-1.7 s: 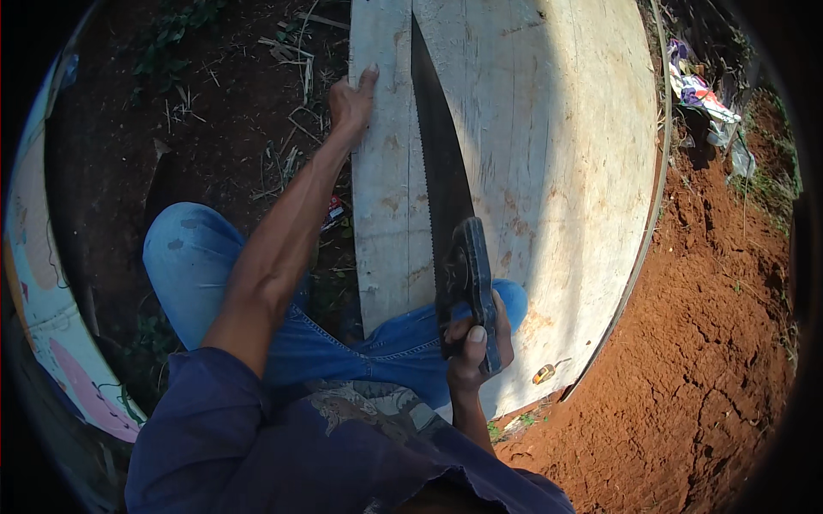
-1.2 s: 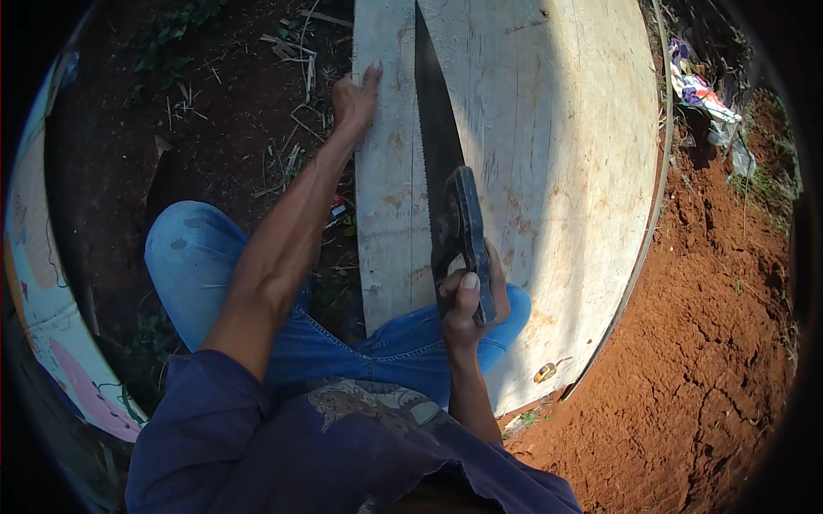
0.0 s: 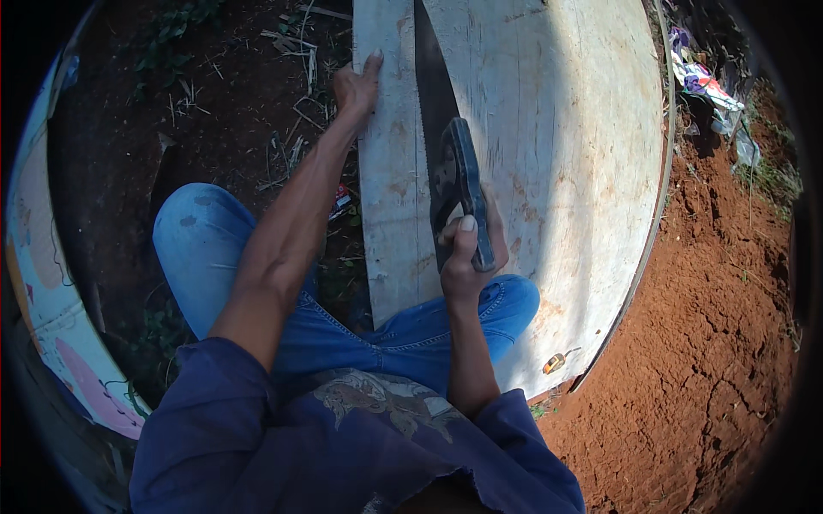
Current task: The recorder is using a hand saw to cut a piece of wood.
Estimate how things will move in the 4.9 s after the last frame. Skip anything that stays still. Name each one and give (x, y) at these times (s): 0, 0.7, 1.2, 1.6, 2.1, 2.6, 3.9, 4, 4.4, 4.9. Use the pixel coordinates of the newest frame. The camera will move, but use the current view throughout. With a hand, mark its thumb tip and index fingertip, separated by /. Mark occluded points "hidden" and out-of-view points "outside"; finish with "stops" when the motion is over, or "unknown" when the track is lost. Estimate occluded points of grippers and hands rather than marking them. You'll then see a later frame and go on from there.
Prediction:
hand saw with black handle: (444, 128) (455, 133) (456, 104) (450, 187) (448, 133) (440, 92) stops
large plywood sheet: (517, 152) (524, 155) (528, 159) (512, 159) (526, 150) (542, 102) (489, 255) (484, 262) (488, 197) (534, 146)
left hand: (382, 55)/(372, 70) (394, 48)/(385, 64) (399, 48)/(385, 67) (382, 51)/(368, 71) (385, 41)/(375, 60) (383, 56)/(372, 71) (346, 77)/(338, 83) (343, 76)/(334, 81) (362, 99)/(355, 101) (364, 94)/(365, 96)
right hand: (467, 218)/(478, 190) (479, 231)/(492, 202) (475, 182)/(484, 157) (477, 299)/(481, 265) (467, 248)/(483, 216) (533, 230)/(557, 206) (419, 417)/(420, 424) (417, 422)/(417, 431) (421, 427)/(411, 428) (464, 330)/(462, 331)

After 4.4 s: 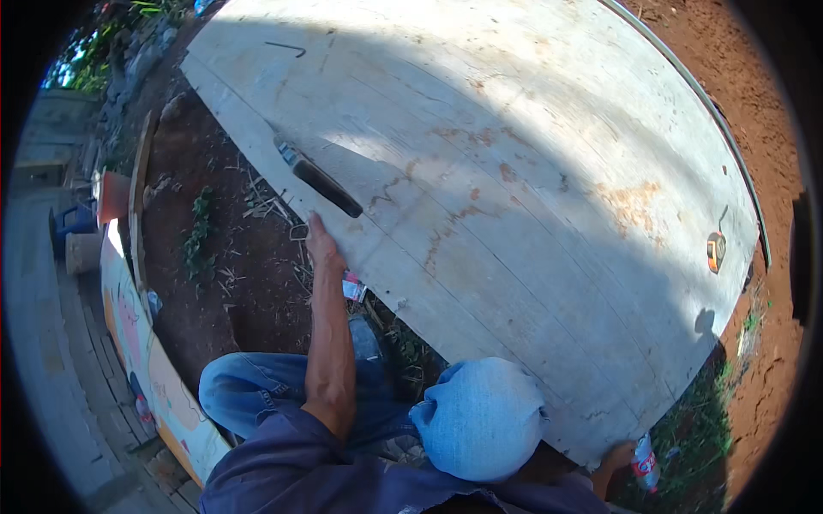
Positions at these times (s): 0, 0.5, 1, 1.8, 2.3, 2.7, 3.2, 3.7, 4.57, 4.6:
hand saw with black handle: (309, 172) (309, 172) (309, 172) (283, 140) (367, 220) (373, 215) (375, 223) (387, 235) (356, 210) (375, 223)
large plywood sheet: (482, 173) (450, 100) (433, 103) (409, 100) (397, 127) (401, 122) (393, 130) (396, 137) stops
left hand: (311, 213)/(323, 216) (303, 209)/(319, 208) (309, 202)/(331, 192) (337, 222)/(343, 230) (329, 235)/(345, 238) (337, 234)/(352, 239) stops
right hand: (637, 440)/(630, 447) (609, 305)/(613, 308) (639, 330)/(652, 329) (273, 148)/(283, 120) (429, 290)/(426, 252) (429, 296)/(432, 254) (421, 306)/(427, 265) (429, 315)/(432, 271) (377, 247)/(381, 219) (414, 301)/(416, 262)

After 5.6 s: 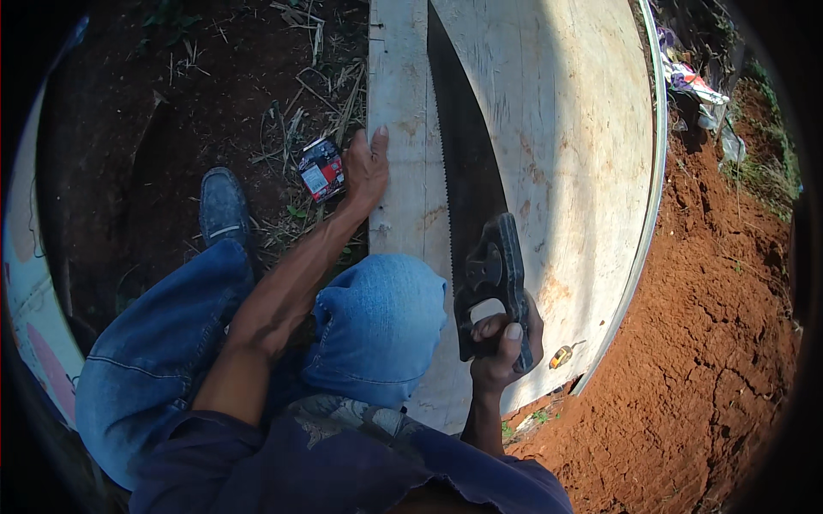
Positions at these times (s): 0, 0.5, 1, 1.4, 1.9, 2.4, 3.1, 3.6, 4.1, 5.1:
hand saw with black handle: (477, 199) (466, 186) (480, 181) (475, 216) (470, 209) (464, 163) (474, 104) (465, 62) (469, 69) (469, 69)
large plywood sheet: (521, 141) (517, 139) (530, 149) (527, 154) (521, 148) (517, 144) (540, 165) (546, 142) stops
left hand: (384, 124)/(376, 140) (377, 120)/(371, 138) (391, 126)/(382, 142) (388, 123)/(380, 138) (379, 118)/(373, 137) (376, 122)/(367, 139) (399, 132)/(391, 148) (390, 130)/(385, 145) (245, 24)/(225, 40) (267, 227)/(275, 231)
right hand: (517, 322)/(515, 284) (500, 301)/(500, 263) (515, 289)/(514, 255) (502, 332)/(508, 296) (501, 307)/(506, 272) (495, 270)/(498, 238) (491, 142)/(496, 129) (475, 99)/(500, 90) (456, 308)/(480, 300) (471, 320)/(487, 316)

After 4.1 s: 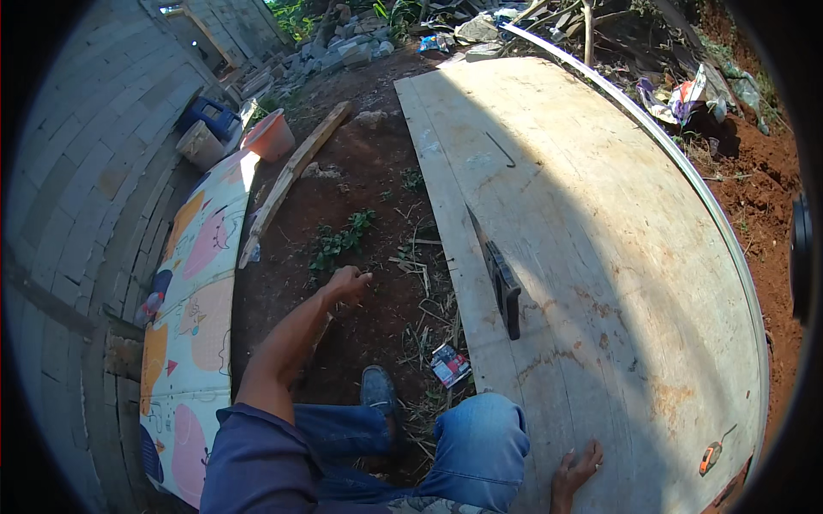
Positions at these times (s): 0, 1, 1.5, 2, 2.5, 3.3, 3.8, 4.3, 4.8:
long narrow wooden plank: (288, 173) (288, 173) (288, 173) (288, 173) (288, 173) (288, 173) (288, 173) (301, 167) (330, 198)
large plywood sheet: (585, 276) (585, 276) (585, 276) (551, 269) (544, 304) (548, 253) stops
left hand: (371, 274)/(362, 284) (404, 403)/(412, 411) (405, 442)/(423, 446) (490, 339)/(530, 340) (506, 330)/(540, 329) (441, 320)/(453, 327) (299, 245)/(280, 231) (274, 245)/(256, 224) (351, 288)/(315, 263)
right hand: (571, 454)/(592, 440) (590, 461)/(607, 453) (598, 459)/(619, 449) (548, 471)/(577, 440) (509, 467)/(529, 430) outside (548, 391)/(551, 385) (533, 392)/(535, 388) (495, 328)/(498, 322)

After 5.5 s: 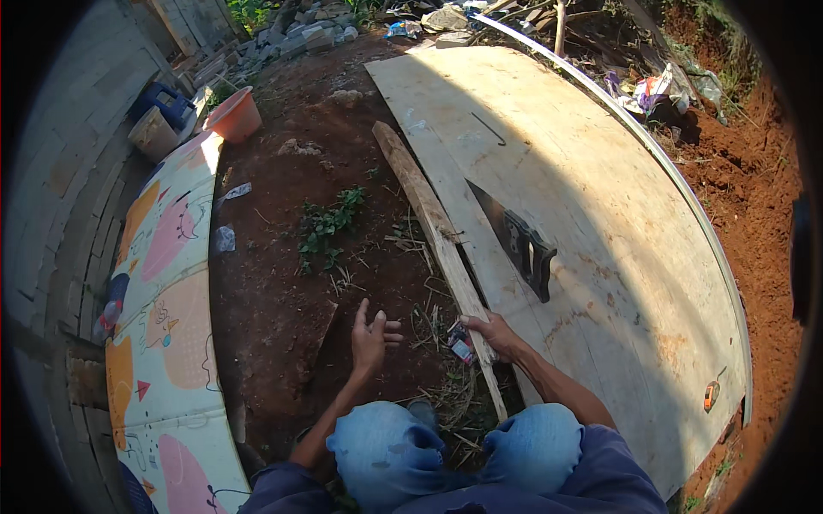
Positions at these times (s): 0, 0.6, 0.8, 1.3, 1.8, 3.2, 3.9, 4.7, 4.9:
hand saw with black handle: (514, 239) (514, 239) (514, 239) (514, 239) (514, 239) (514, 239) (514, 239) (513, 251) (560, 338)
long narrow wooden plank: (446, 251) (463, 280) (442, 292) (442, 311) (460, 312) hidden hidden hidden hidden
large plywood sheet: (585, 257) (585, 257) (585, 257) (585, 257) (594, 320) (588, 313) (600, 293) (588, 279) (584, 282)
left hand: (382, 313)/(365, 300) (425, 220)/(423, 236) (434, 234)/(439, 246) (427, 218)/(454, 236) (444, 237)/(441, 240) (517, 367)/(515, 359) (501, 307)/(494, 309) (495, 304)/(480, 299) (486, 308)/(470, 303)
right hand: (461, 319)/(461, 319) (492, 371)/(471, 369) (490, 398)/(496, 376) (516, 416)/(523, 390) (540, 437)/(531, 405) (548, 436)/(538, 408) (536, 425)/(548, 400) (526, 259)/(531, 248) (601, 398)/(603, 376)

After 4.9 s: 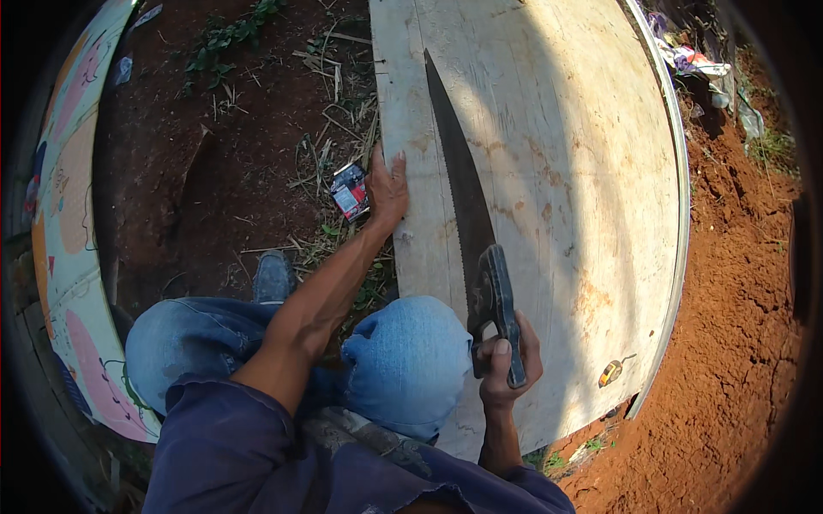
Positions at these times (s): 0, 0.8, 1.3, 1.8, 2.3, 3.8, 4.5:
hand saw with black handle: (476, 231) (461, 101) (453, 104) (452, 110) (449, 111) (445, 140) (461, 240)
large plywood sheet: (538, 173) (553, 156) (552, 155) (549, 161) (545, 162) (538, 164) (528, 166)
left hand: (400, 155)/(384, 143) (419, 156)/(402, 145) (416, 154)/(401, 144) (415, 158)/(401, 147) (413, 159)/(399, 149) (405, 160)/(393, 152) (404, 153)/(391, 145)
right hand: (500, 339)/(514, 310) (483, 124)/(490, 113) (479, 133)/(486, 120) (475, 140)/(482, 126) (475, 141)/(482, 127) (472, 185)/(479, 167) (498, 334)/(508, 305)

